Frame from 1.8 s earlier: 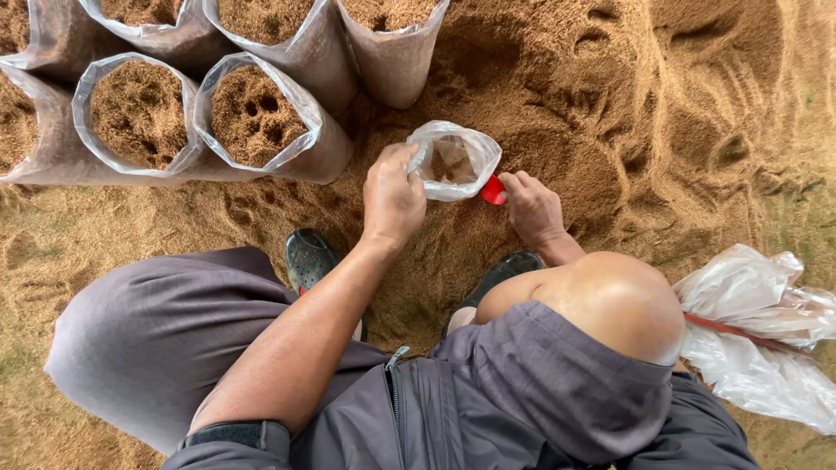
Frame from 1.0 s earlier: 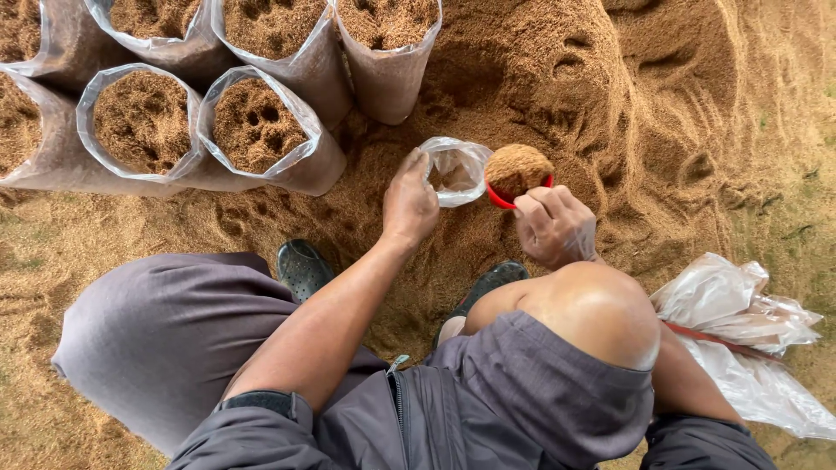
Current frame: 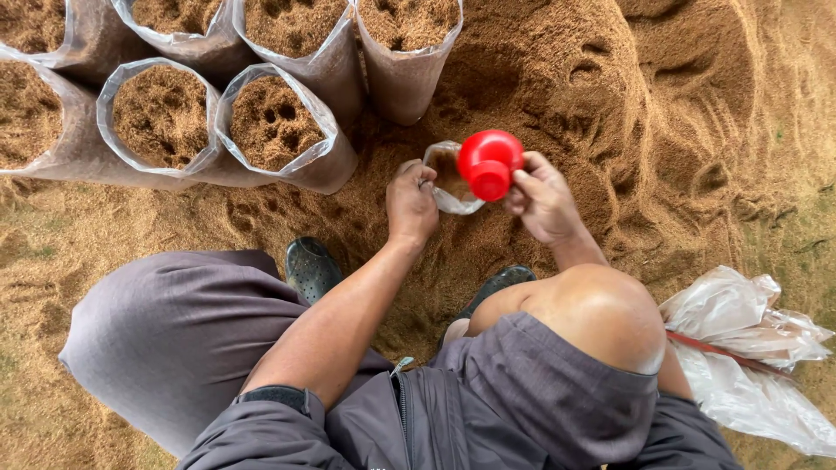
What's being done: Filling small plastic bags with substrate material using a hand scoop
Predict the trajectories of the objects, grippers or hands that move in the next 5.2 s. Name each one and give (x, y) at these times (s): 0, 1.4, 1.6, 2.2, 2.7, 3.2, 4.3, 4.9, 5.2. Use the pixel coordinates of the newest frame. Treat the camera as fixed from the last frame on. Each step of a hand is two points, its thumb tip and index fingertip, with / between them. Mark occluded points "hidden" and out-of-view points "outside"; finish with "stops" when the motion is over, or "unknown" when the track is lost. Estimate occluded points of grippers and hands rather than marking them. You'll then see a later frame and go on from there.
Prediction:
small clear plastic bag: (448, 178) (456, 176) (455, 176) (450, 171) (446, 178) (452, 171) (464, 170) (457, 182) (455, 181)
red plastic scoop: (490, 163) (507, 200) (505, 198) (496, 190) (478, 161) (516, 198) (507, 230) stops
left hand: (427, 186)/(435, 181) (428, 183)/(422, 166) (426, 184)/(423, 167) (428, 184)/(433, 158) (425, 181)/(434, 158) (432, 176)/(415, 166) (433, 155)/(434, 145) (433, 158)/(435, 150) (429, 157)/(431, 151)
right hand: (517, 172)/(510, 162) (515, 211)/(520, 203) (513, 208)/(517, 207) (497, 215)/(504, 210) (506, 173)/(495, 167) (518, 221)/(532, 212) (458, 191)/(450, 178) (442, 192)/(446, 187) (442, 194)/(440, 192)

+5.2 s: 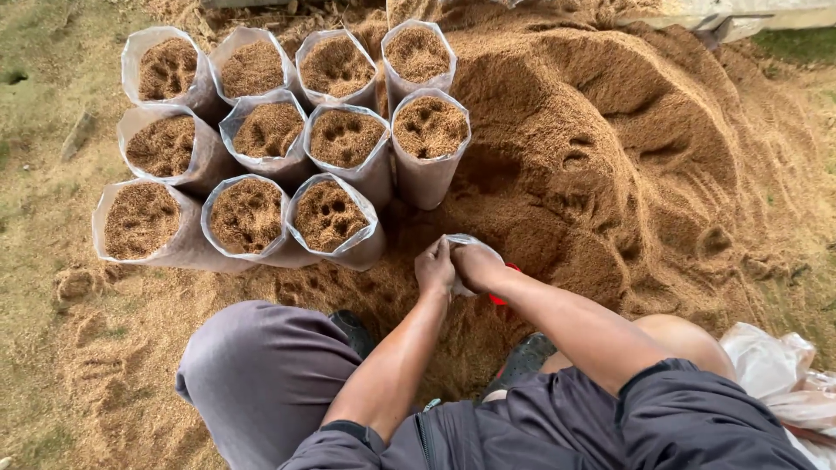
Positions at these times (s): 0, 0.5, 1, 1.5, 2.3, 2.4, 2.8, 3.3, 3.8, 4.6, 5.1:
small clear plastic bag: (470, 260) (471, 255) (471, 255) (471, 258) (467, 258) (467, 258) (463, 255) (467, 254) (465, 248) (470, 241) (471, 243)
red plastic scoop: (503, 290) (503, 290) (503, 290) (503, 290) (503, 290) (503, 290) (503, 290) (501, 268) (522, 285) (529, 259) (525, 243)
left hand: (445, 242)/(447, 238) (444, 245)/(444, 237) (449, 252)/(445, 253) (438, 243)/(441, 244) (440, 242)/(439, 233) (439, 241)/(437, 232) (445, 263)/(437, 259) (446, 253)/(445, 255) (446, 262)/(436, 248) (449, 252)/(444, 250) (452, 251)/(454, 235)
right hand: (461, 273)/(460, 272) (460, 270)/(454, 265) (456, 262)/(457, 258) (456, 255)/(447, 256) (453, 264)/(451, 264) (456, 262)/(450, 261) (455, 254)/(454, 256) (517, 287)/(504, 283) (525, 294)/(527, 288) (535, 263)/(537, 263) (535, 252)/(533, 252)

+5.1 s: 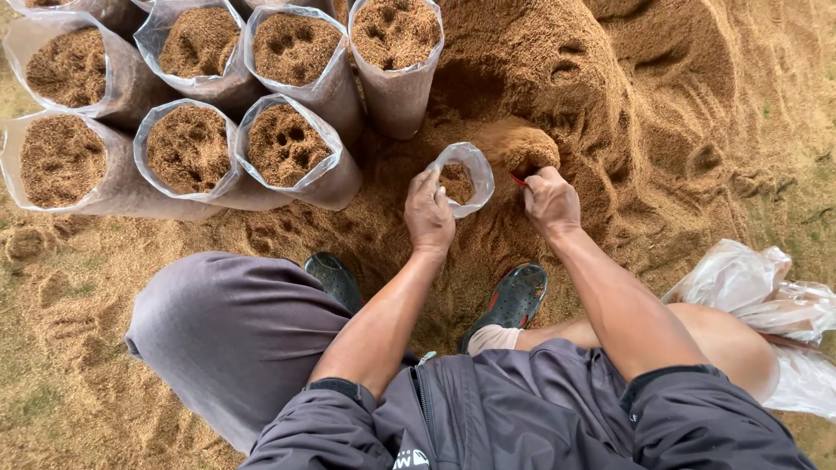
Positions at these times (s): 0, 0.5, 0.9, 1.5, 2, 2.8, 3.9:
red plastic scoop: (521, 176) (499, 183) (473, 202) (500, 163) (507, 203) (515, 199) (515, 199)
left hand: (439, 189)/(441, 170) (436, 188)/(436, 166) (433, 190)/(435, 165) (425, 195)/(415, 181) (434, 198)/(417, 181) (426, 185)/(426, 180) (425, 181)/(414, 175)
right hand: (530, 185)/(528, 185) (504, 198)/(507, 199) (487, 208)/(491, 206) (520, 146)/(514, 146) (494, 176)/(510, 176) (449, 205)/(436, 195) (445, 205)/(450, 192)

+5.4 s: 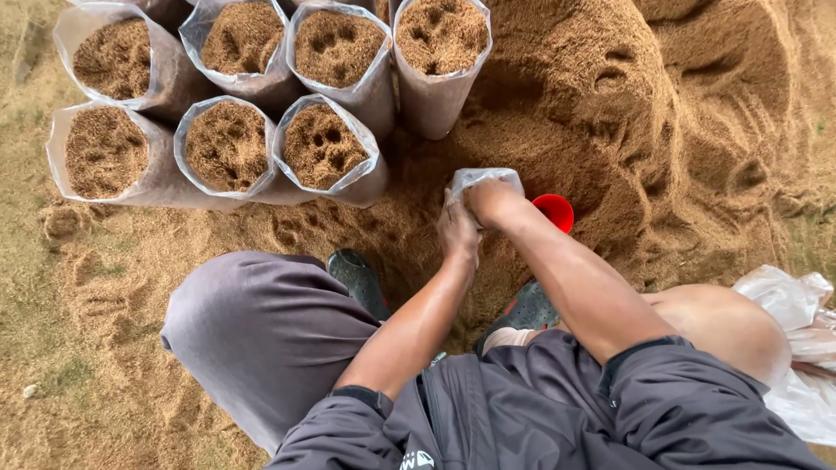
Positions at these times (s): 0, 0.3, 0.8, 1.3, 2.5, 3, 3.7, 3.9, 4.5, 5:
small clear plastic bag: (486, 195) (487, 195) (482, 202) (479, 201) (463, 194) (479, 196) (487, 201) (488, 202) (487, 201) (487, 214)
red plastic scoop: (551, 214) (551, 214) (551, 214) (551, 214) (529, 188) (537, 178) (555, 174) (545, 183) (492, 239) (492, 199)
left hand: (452, 200)/(450, 193) (453, 203)/(450, 190) (446, 201)/(445, 187) (453, 197)/(440, 190) (427, 193)/(424, 195) (447, 193)/(434, 191) (466, 212)/(441, 188) (462, 213)/(456, 194) (455, 216)/(462, 182) (454, 213)/(461, 188)
right hand: (477, 206)/(482, 208) (477, 202)/(479, 205) (479, 219)/(481, 219) (510, 204)/(494, 194) (539, 190)/(538, 175) (540, 183)/(541, 177) (564, 185)/(558, 189) (557, 196)/(550, 198) (516, 237)/(509, 234) (523, 194)/(506, 186)

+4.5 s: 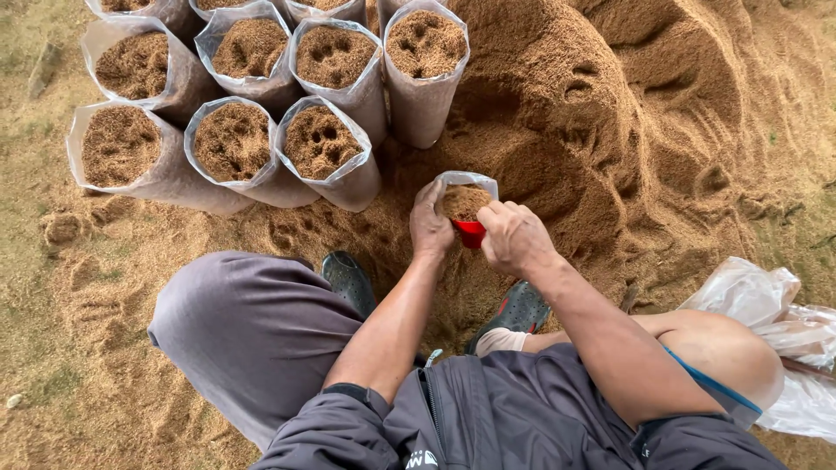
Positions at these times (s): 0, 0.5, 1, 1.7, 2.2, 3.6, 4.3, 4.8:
red plastic scoop: (469, 226) (469, 193) (515, 190) (511, 201) (508, 209) stops
left hand: (437, 211)/(442, 180) (436, 210)/(441, 186) (447, 215)/(428, 198) (435, 194)/(433, 187) (437, 198)/(436, 186) (441, 199)/(441, 193) (442, 202)/(436, 195) (437, 197)/(436, 191)
right hand: (492, 227)/(486, 225) (498, 191)/(483, 185) (538, 188)/(531, 191) (490, 183)/(490, 176) (460, 234)/(448, 209) (462, 233)/(449, 203) (465, 242)/(457, 200) (462, 244)/(452, 216)

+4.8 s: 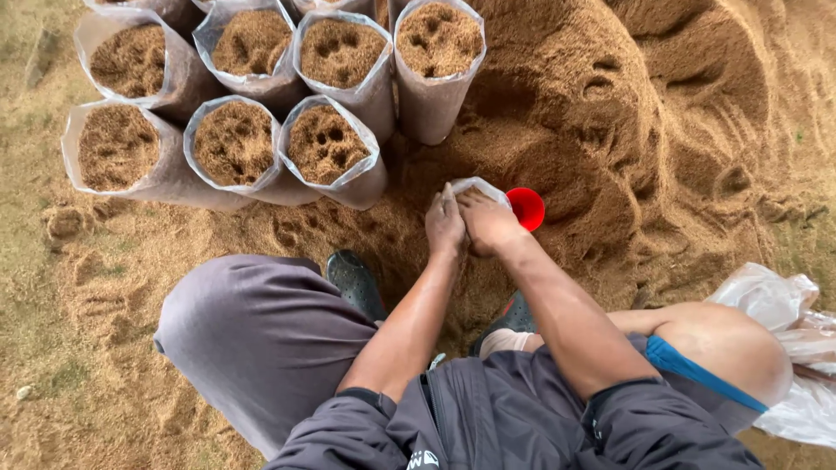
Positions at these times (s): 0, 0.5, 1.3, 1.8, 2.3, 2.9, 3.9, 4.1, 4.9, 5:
small clear plastic bag: (478, 204) (481, 199) (481, 212) (507, 224) (516, 214) (501, 207) (501, 214) (500, 217) (510, 216) (519, 211)
left hand: (449, 193)/(448, 186) (454, 193)/(447, 189) (459, 192)/(457, 185) (440, 173)/(412, 156) (470, 210)/(455, 183) (496, 229)/(492, 207) (492, 256)/(500, 226) (438, 245)/(404, 230) (471, 238)/(459, 215) (479, 255)/(473, 219)
right hand: (472, 241)/(463, 211) (466, 230)/(456, 195) (461, 237)/(457, 208) (518, 237)/(487, 226) (527, 251)/(492, 224) (508, 244)/(473, 218) (513, 259)/(469, 212) (512, 261)/(472, 216) (521, 240)/(484, 220) (536, 230)/(494, 211)

